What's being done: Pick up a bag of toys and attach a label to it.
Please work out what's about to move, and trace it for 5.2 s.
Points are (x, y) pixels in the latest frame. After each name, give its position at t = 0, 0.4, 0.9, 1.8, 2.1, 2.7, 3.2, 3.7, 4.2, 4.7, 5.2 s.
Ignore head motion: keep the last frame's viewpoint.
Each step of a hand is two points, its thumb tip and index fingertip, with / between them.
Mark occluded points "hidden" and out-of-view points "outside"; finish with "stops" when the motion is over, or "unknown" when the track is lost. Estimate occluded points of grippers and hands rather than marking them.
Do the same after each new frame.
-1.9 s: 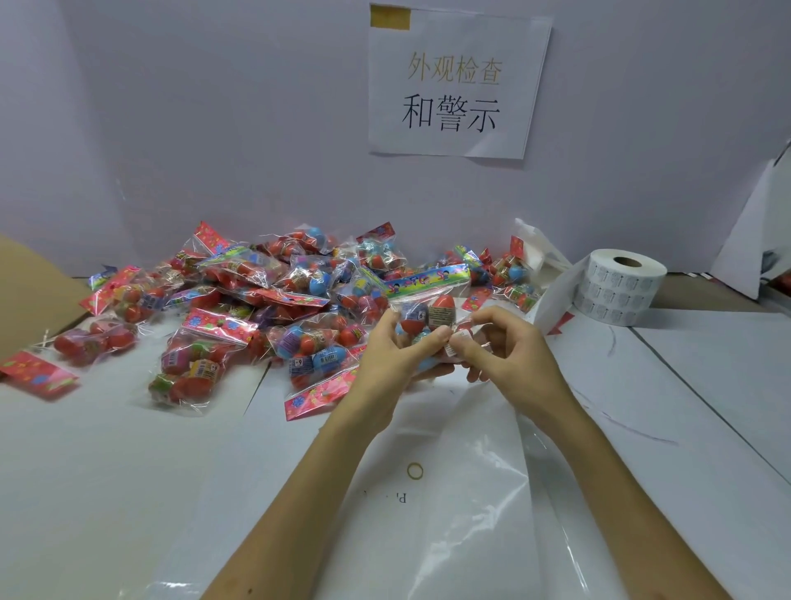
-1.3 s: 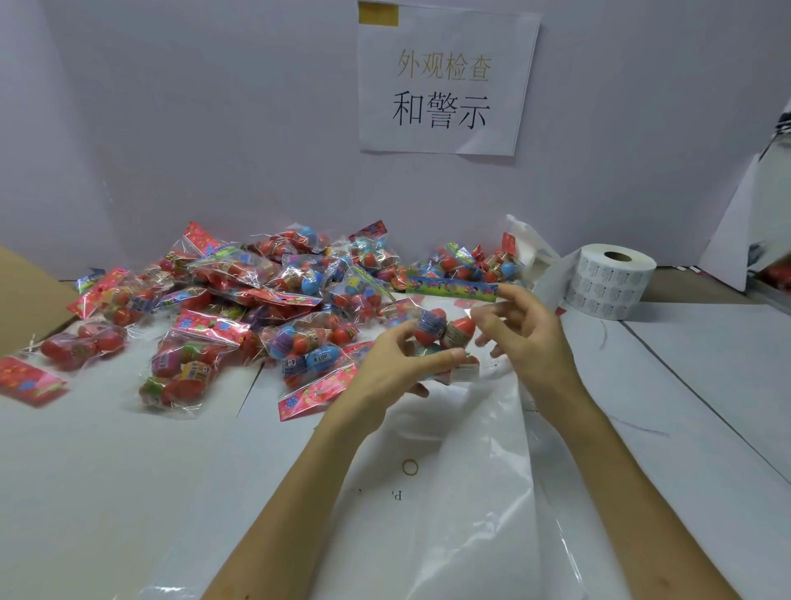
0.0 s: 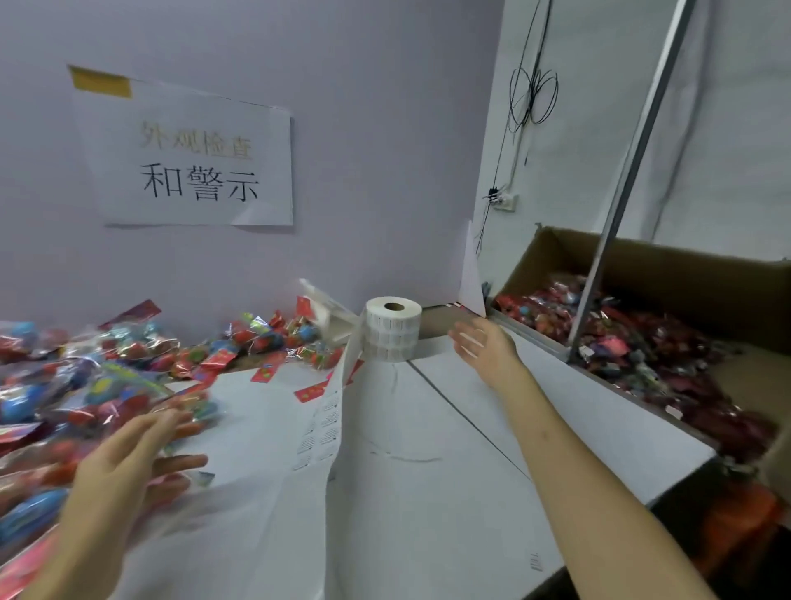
toy bag with red header: (185, 408) (185, 408) (181, 411) (189, 377) (187, 395) (204, 429) (193, 437) (200, 442) (202, 442) (194, 454) (245, 404)
left hand: (174, 419)/(193, 412) (191, 433)/(201, 432) (147, 431)/(159, 422) (182, 407)/(195, 410) (183, 414)/(187, 414) (206, 433)/(175, 411) (184, 423)/(187, 432) (197, 424)/(196, 429) (195, 420)/(196, 425) (191, 435)/(181, 427) (172, 410)/(173, 404)
right hand: (473, 323)/(464, 321) (347, 296)/(334, 297) (175, 438)/(173, 396) (226, 386)/(226, 382) (204, 425)/(214, 412) (223, 405)/(218, 413) (211, 417)/(214, 426) (227, 417)/(229, 427) (224, 420)/(227, 427) (207, 429)/(209, 439) (263, 391)/(266, 398)

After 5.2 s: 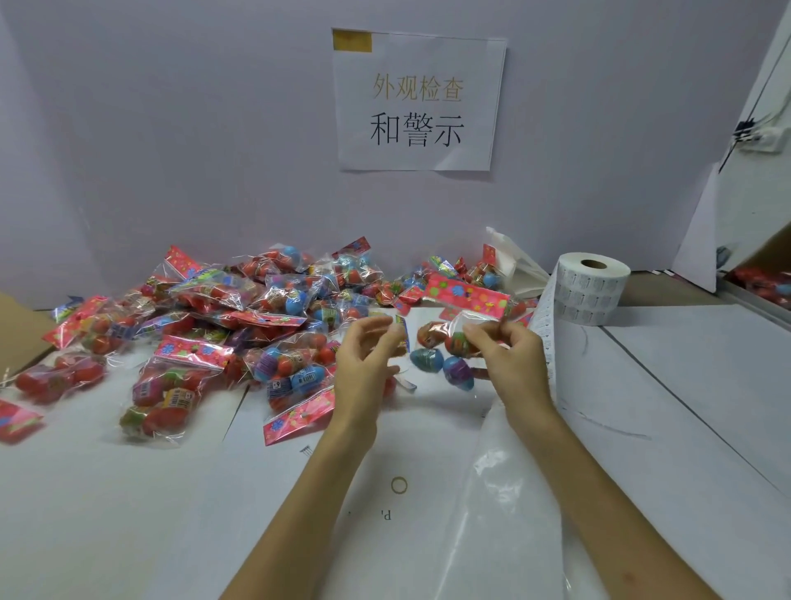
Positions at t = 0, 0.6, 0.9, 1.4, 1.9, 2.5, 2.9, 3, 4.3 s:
toy bag with red header: (455, 332) (388, 331) (386, 350) (369, 355) stops
white label strip on roll: (546, 359) (546, 359) (515, 375) (485, 360) (470, 361) (476, 370) (483, 377) stops
small white label: hidden hidden hidden hidden hidden hidden hidden (472, 383) (451, 375)
left hand: (400, 323)/(398, 320) (399, 328)/(380, 317) (409, 353)/(369, 318) (452, 370)/(443, 338) (466, 379)/(451, 343) (462, 378)/(453, 356) (474, 385)/(467, 376) (484, 392)/(475, 381) (440, 367)/(446, 371)
right hand: (466, 324)/(469, 331) (518, 318)/(518, 301) (511, 346)/(520, 326) (486, 329)/(477, 335) (472, 369)/(453, 348) (460, 379)/(448, 375) (472, 406)/(475, 411) (476, 417)/(471, 415) (473, 429)/(450, 396)

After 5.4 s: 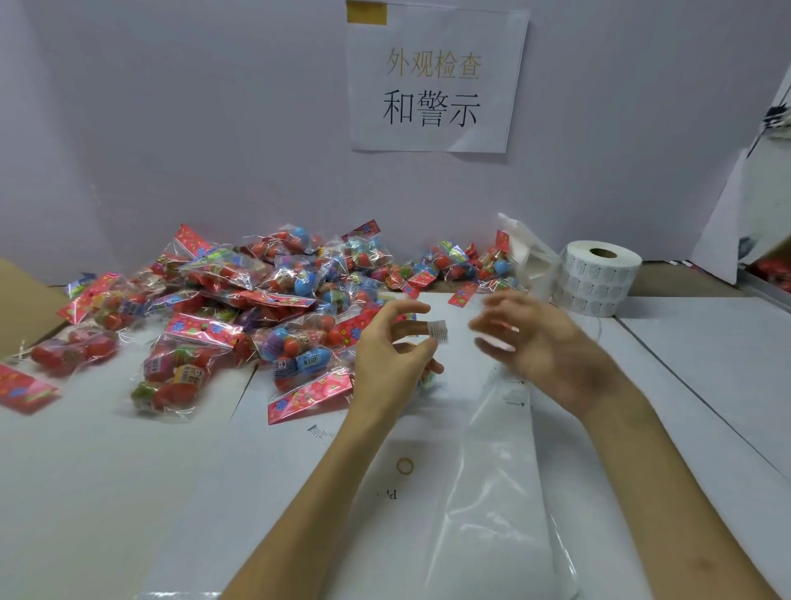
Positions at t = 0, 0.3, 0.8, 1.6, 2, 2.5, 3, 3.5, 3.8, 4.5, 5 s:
toy bag with red header: (361, 334) (361, 334) (361, 334) (415, 347) (421, 296) (380, 302) (378, 305) (376, 305) (376, 307) (405, 298) (415, 299)
small white label: (436, 330) (440, 330) (444, 335) (472, 286) (502, 270) (428, 300) (419, 309) (419, 309) (419, 309) (456, 328) (455, 333)
left hand: (430, 341)/(426, 310) (441, 339)/(430, 310) (401, 326)/(410, 293) (364, 325)/(377, 313) (440, 310)/(435, 314) (394, 298)/(408, 301) (391, 299)/(411, 297) (408, 306)/(414, 303) (411, 312)/(411, 307) (452, 325)/(439, 310) (447, 331)/(440, 314)
right hand: (492, 310)/(480, 305) (445, 337)/(448, 334) (446, 327)/(446, 319) (430, 354)/(474, 283) (458, 322)/(505, 268) (466, 323)/(436, 298) (455, 331)/(425, 302) (447, 332)/(424, 301) (446, 332)/(424, 301) (447, 323)/(449, 311) (458, 319)/(450, 328)

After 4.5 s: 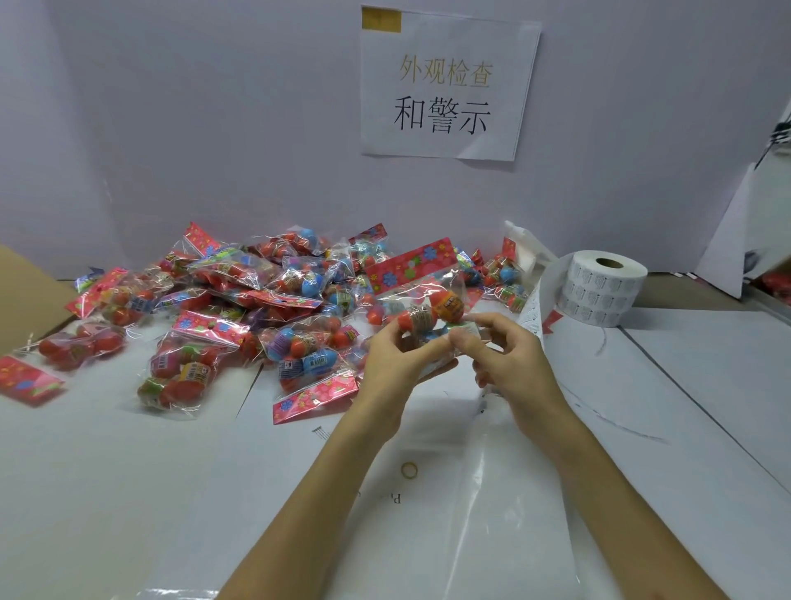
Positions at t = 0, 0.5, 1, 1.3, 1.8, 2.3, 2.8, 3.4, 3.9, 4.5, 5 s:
toy bag with red header: (423, 303) (429, 304) (431, 307) (432, 307) (428, 309) (422, 306) (431, 311) (436, 312) (430, 312) (448, 329) (461, 341)
small white label: (463, 334) (462, 339) (459, 335) (461, 333) (460, 329) (452, 336) (454, 345) (460, 343) (457, 339) (474, 369) (479, 381)
left hand: (460, 330)/(446, 315) (455, 336)/(448, 319) (468, 334)/(438, 311) (462, 338)/(439, 310) (457, 335)/(440, 313) (445, 323)/(433, 313) (449, 333)/(438, 317) (458, 349)/(442, 319) (450, 333)/(438, 319) (444, 324)/(454, 328) (453, 328)/(456, 333)
right hand: (455, 328)/(457, 317) (466, 325)/(458, 334) (466, 322)/(462, 333) (473, 315)/(464, 336) (461, 326)/(458, 327) (459, 331)/(454, 329) (461, 328)/(459, 340) (467, 326)/(460, 341) (468, 326)/(456, 335) (478, 310)/(464, 316) (477, 322)/(474, 326)

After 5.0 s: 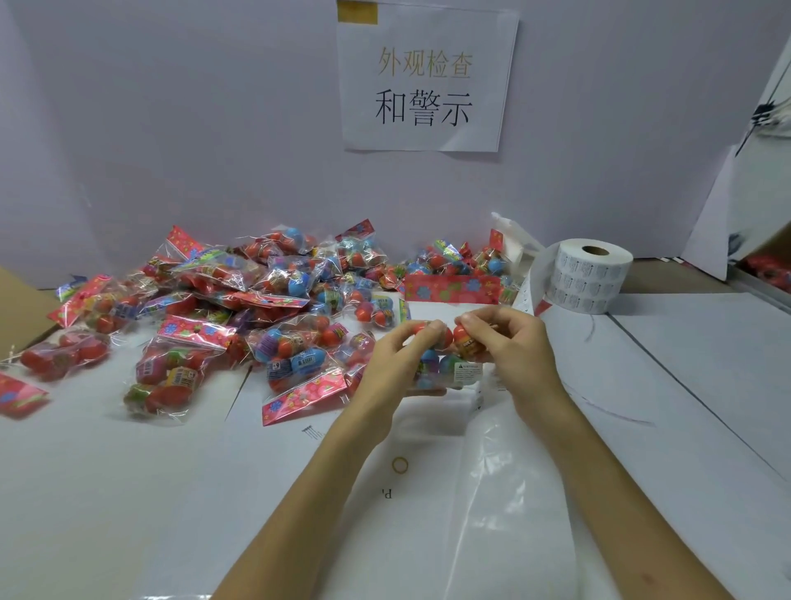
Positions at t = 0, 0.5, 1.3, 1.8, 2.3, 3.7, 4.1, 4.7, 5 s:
toy bag with red header: (447, 334) (434, 330) (662, 216) hidden hidden hidden hidden hidden hidden
small white label: (467, 372) (405, 351) (620, 198) hidden hidden hidden hidden hidden hidden
bunch of toy bags: (313, 271) (313, 271) (313, 271) (313, 271) (313, 271) (378, 314) (422, 310) (428, 362) (428, 362)
toy bag with red header: hidden hidden hidden hidden hidden hidden (432, 258) (436, 316) (434, 318)
left hand: (439, 321)/(443, 326) (407, 307)/(405, 315) (398, 316)/(399, 311) (411, 324)/(408, 316) (408, 336)/(413, 327) (374, 359)/(385, 342) (391, 318)/(392, 308) (403, 312)/(393, 297) (390, 297)/(398, 305)
right hand: (463, 315)/(461, 319) (461, 318)/(454, 311) (700, 223)/(699, 215) (647, 239)/(626, 234) (411, 273)/(414, 238) (383, 321)/(388, 291) (438, 268)/(439, 260) (465, 315)/(458, 295) (459, 311)/(459, 295)

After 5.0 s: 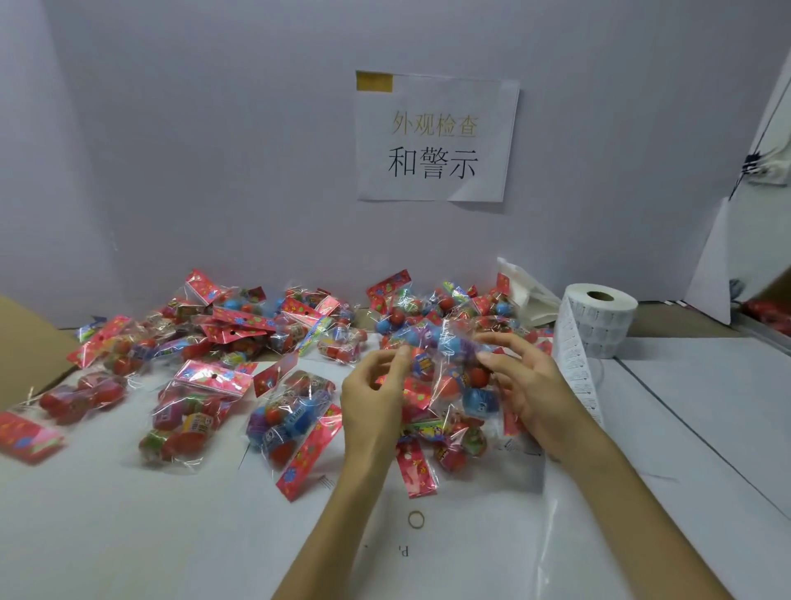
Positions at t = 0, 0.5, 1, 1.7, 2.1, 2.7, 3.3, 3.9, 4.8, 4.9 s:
white label strip on roll: (578, 377) (578, 377) (578, 377) (578, 377) (578, 377) (578, 377) (578, 377) (578, 377) (544, 400) (537, 397)
toy bag with red header: (447, 365) (449, 380) (454, 386) (462, 385) (453, 384) (457, 384) (452, 379) (478, 394) (423, 361) (425, 361)
left hand: (406, 344)/(413, 352) (436, 375)/(414, 353) (435, 390)/(412, 354) (439, 380)/(432, 370) (436, 383)/(423, 368) (425, 363)/(426, 370) (420, 353)/(407, 350) (442, 357)/(477, 407) (429, 362)/(394, 354) (427, 367)/(390, 352)
right hand: (472, 358)/(470, 342) (494, 364)/(464, 346) (457, 364)/(454, 356) (463, 366)/(460, 355) (454, 369)/(450, 365) (457, 364)/(451, 362) (459, 362)/(456, 361) (487, 363)/(490, 359) (525, 369)/(526, 379) (519, 364)/(518, 378)

